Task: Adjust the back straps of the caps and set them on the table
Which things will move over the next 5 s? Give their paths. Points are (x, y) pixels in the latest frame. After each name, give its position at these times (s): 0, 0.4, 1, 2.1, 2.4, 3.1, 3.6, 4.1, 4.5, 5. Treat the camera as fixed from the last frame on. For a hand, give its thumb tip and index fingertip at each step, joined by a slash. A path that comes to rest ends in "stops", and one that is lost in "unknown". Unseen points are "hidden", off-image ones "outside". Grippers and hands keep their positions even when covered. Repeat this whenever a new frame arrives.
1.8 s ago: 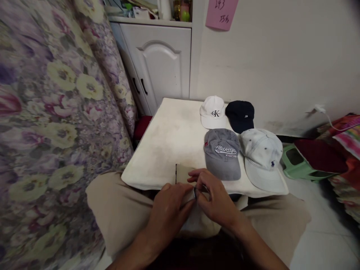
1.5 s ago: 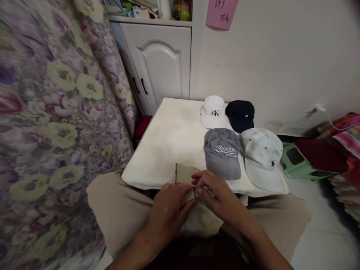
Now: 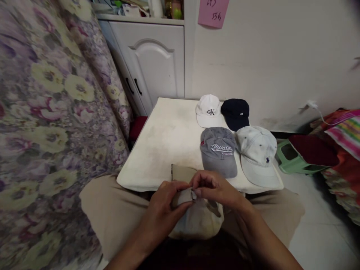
left hand: (190, 201)/(189, 188) (193, 202)/(192, 188) (187, 193)/(188, 201) (186, 191)/(185, 201) (186, 190)/(184, 203) (187, 193)/(184, 206) (187, 190)/(183, 203) (185, 190)/(181, 205) (184, 189)/(178, 205) (181, 189)/(176, 205)
right hand: (195, 195)/(196, 192) (197, 194)/(193, 190) (197, 195)/(194, 191) (195, 197)/(191, 189) (195, 198)/(192, 190) (194, 198)/(191, 192) (193, 201)/(190, 192) (194, 201)/(191, 192) (192, 197)/(190, 190) (189, 200)/(188, 191)

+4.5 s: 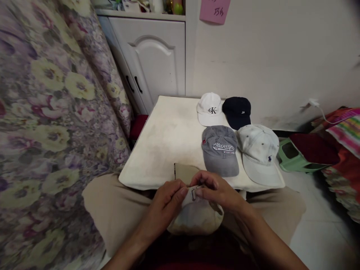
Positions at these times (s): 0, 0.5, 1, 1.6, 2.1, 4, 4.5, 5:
beige baseball cap: (195, 207) (194, 207) (192, 208) (199, 218) (198, 230) (184, 182) (185, 182) (190, 180)
right hand: (195, 195)/(193, 188) (192, 199)/(191, 189) (190, 202)/(189, 184) (207, 199)/(201, 181) (227, 191)/(212, 176) (211, 146)/(198, 149) unknown

